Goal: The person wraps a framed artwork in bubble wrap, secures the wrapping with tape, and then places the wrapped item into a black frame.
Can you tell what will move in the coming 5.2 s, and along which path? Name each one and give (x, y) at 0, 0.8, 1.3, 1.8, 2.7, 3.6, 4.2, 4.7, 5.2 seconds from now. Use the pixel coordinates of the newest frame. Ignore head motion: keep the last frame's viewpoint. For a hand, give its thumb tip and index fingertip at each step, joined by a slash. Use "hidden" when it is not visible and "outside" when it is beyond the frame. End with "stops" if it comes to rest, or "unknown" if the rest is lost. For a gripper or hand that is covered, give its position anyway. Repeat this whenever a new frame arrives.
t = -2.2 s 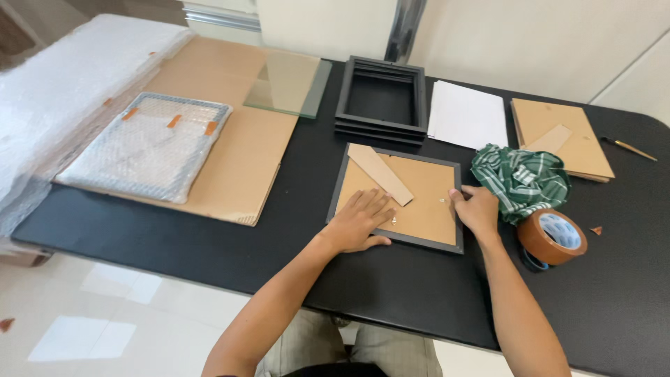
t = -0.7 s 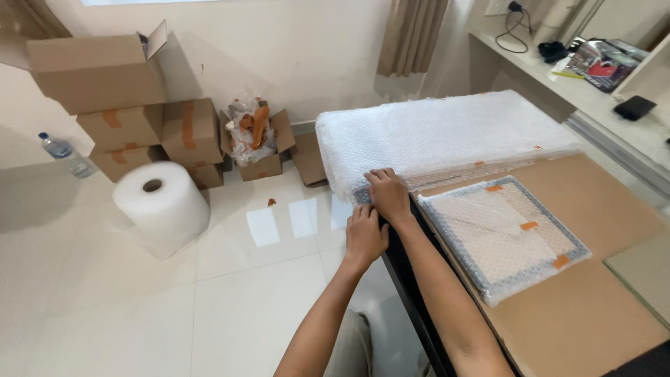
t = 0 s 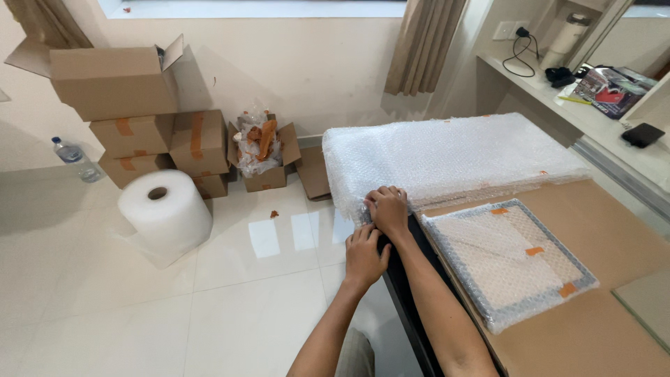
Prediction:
bubble wrap sheet: (461, 180) (495, 281) outside outside outside outside stops
left hand: (389, 245)/(382, 237) (442, 301)/(423, 275) outside outside outside outside outside outside outside
right hand: (364, 201)/(368, 200) outside outside outside outside unknown

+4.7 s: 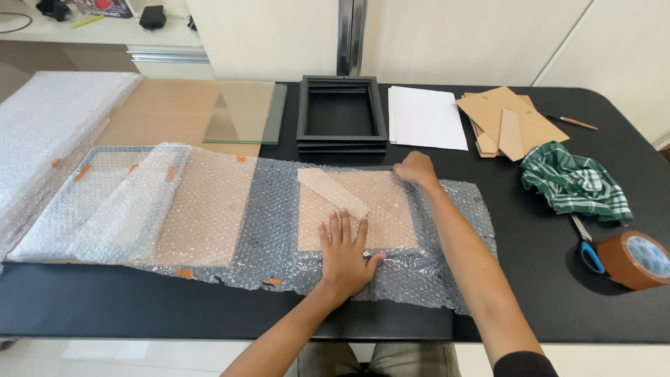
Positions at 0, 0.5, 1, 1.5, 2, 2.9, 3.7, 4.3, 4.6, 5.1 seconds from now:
black framed artwork: (357, 210) (355, 209) (365, 206) (387, 162) (419, 119) (412, 197) (399, 210) (387, 215) stops
bubble wrap sheet: (267, 223) (267, 223) (275, 217) (286, 228) (284, 209) stops
left hand: (387, 257)/(364, 220) (389, 257)/(365, 221) (386, 260)/(368, 219) (385, 266)/(364, 229) (397, 240)/(374, 213) (357, 200)/(356, 203) (341, 211)/(331, 209) (324, 211)/(318, 205) (332, 211)/(319, 206) (346, 237)/(333, 207)
right hand: (397, 170)/(404, 167) (401, 159)/(404, 164) (410, 159)/(408, 160) (443, 114)/(443, 118) (492, 76)/(492, 78) (467, 151)/(466, 151) (445, 172)/(450, 168) (433, 177)/(438, 173) (441, 174)/(445, 175) (398, 199)/(416, 170)

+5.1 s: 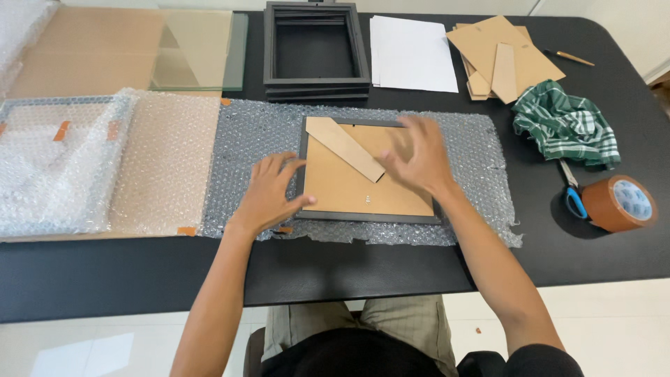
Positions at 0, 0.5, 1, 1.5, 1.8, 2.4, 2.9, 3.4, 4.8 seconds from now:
bubble wrap sheet: (241, 170) (241, 170) (252, 173) (241, 177) (241, 170) (238, 174) (233, 172) (246, 168) (312, 156)
left hand: (321, 198)/(306, 164) (317, 238)/(308, 179) (332, 172)/(311, 140) (318, 161)/(304, 133) (304, 171)/(305, 133) (324, 167)/(311, 140) (326, 166)/(310, 139) (210, 160)/(191, 151) (253, 150)/(244, 136)
right hand: (377, 154)/(397, 119) (344, 224)/(338, 200) (482, 172)/(506, 171) (412, 197)/(403, 142) (405, 175)/(407, 143) (375, 196)/(373, 156) (361, 207)/(369, 154) (297, 177)/(295, 146) (325, 104)/(324, 92)

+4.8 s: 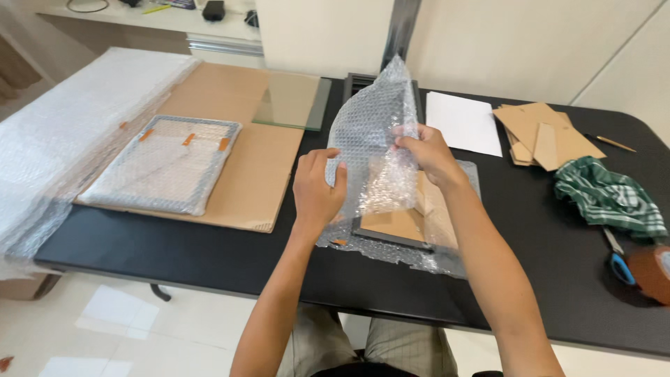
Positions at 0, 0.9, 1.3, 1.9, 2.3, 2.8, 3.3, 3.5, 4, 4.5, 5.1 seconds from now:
black framed artwork: (416, 207) (416, 207) (420, 208) (423, 208) (429, 211) (433, 209) (430, 210) (428, 205) (431, 204) (431, 184) (426, 185)
bubble wrap sheet: (382, 178) (430, 213) (430, 215) (432, 214) (435, 217) (440, 216) (435, 217) (434, 212) (434, 208) (435, 179) (428, 186)
left hand: (341, 164)/(337, 153) (377, 196)/(376, 184) (374, 198)/(358, 183) (375, 200)/(360, 187) (382, 200)/(370, 192) (389, 196)/(367, 182) (396, 199)/(388, 186) (392, 197)/(384, 182) (386, 198)/(381, 186) (387, 187)/(380, 165) (385, 173)/(377, 160)
right hand: (396, 143)/(395, 135) (526, 220)/(555, 191) (482, 209)/(490, 218) (472, 207)/(491, 218) (472, 207)/(488, 218) (483, 207)/(490, 215) (487, 204)/(492, 208) (491, 199)/(495, 203) (500, 189)/(494, 185) (502, 178)/(502, 165) (484, 176)/(483, 175)

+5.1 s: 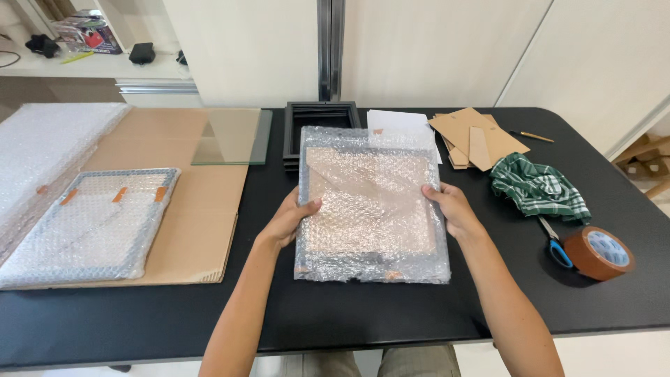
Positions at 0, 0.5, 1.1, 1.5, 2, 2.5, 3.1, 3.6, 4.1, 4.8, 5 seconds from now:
black framed artwork: (371, 202) (383, 178) (363, 220) (361, 232) (365, 240) stops
bubble wrap sheet: (371, 204) (385, 171) (367, 228) (365, 239) (368, 246) (370, 246) (378, 250) (377, 249) (373, 252) (365, 248) (365, 248)
left hand: (324, 199)/(318, 186) (321, 199)/(320, 173) (309, 218)/(311, 214) (294, 224)/(302, 215) (294, 226)/(303, 218) (407, 304)/(400, 288) (404, 199)/(396, 198) (402, 195)/(395, 196) (403, 201)/(398, 202) (336, 219)/(332, 205) (339, 220)/(336, 201)
right hand: (421, 186)/(421, 184) (441, 169)/(443, 160) (421, 223)/(422, 214) (420, 237)/(416, 235) (436, 237)/(419, 237) (393, 237)/(422, 199) (440, 208)/(455, 203) (432, 222)/(443, 204) (430, 224)/(436, 211) (416, 249)/(402, 228) (397, 259)/(393, 237)

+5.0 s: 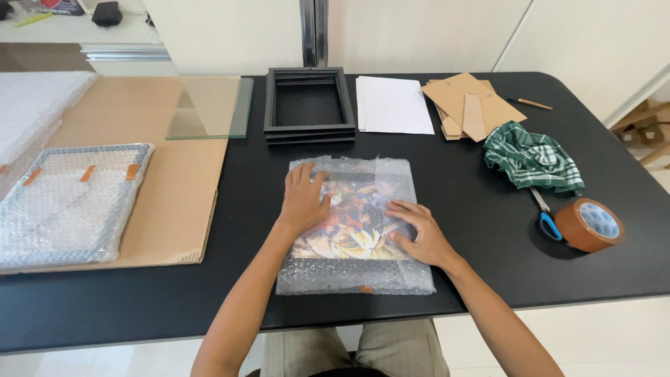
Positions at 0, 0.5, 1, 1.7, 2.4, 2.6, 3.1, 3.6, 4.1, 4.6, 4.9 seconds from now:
bubble wrap sheet: (355, 225) (363, 223) (371, 226) (369, 227) (351, 225) (351, 225) (353, 226) (355, 228) stops
left hand: (328, 196)/(325, 176) (424, 268)/(427, 250) (436, 256)/(423, 242) (433, 258)/(419, 243) (416, 287)/(416, 266) (410, 295)/(409, 274) (391, 253)/(390, 244) (390, 253)/(391, 246) (317, 193)/(317, 186) (298, 187)/(296, 178) (298, 189)/(297, 177)
right hand: (388, 236)/(384, 213) (457, 219)/(467, 189) (450, 214)/(450, 210) (452, 209)/(450, 203) (402, 197)/(388, 192) (404, 182)/(395, 177) (381, 192)/(375, 185) (397, 189)/(395, 178) (392, 191)/(395, 176) (383, 190)/(389, 168) (379, 193)/(382, 172)

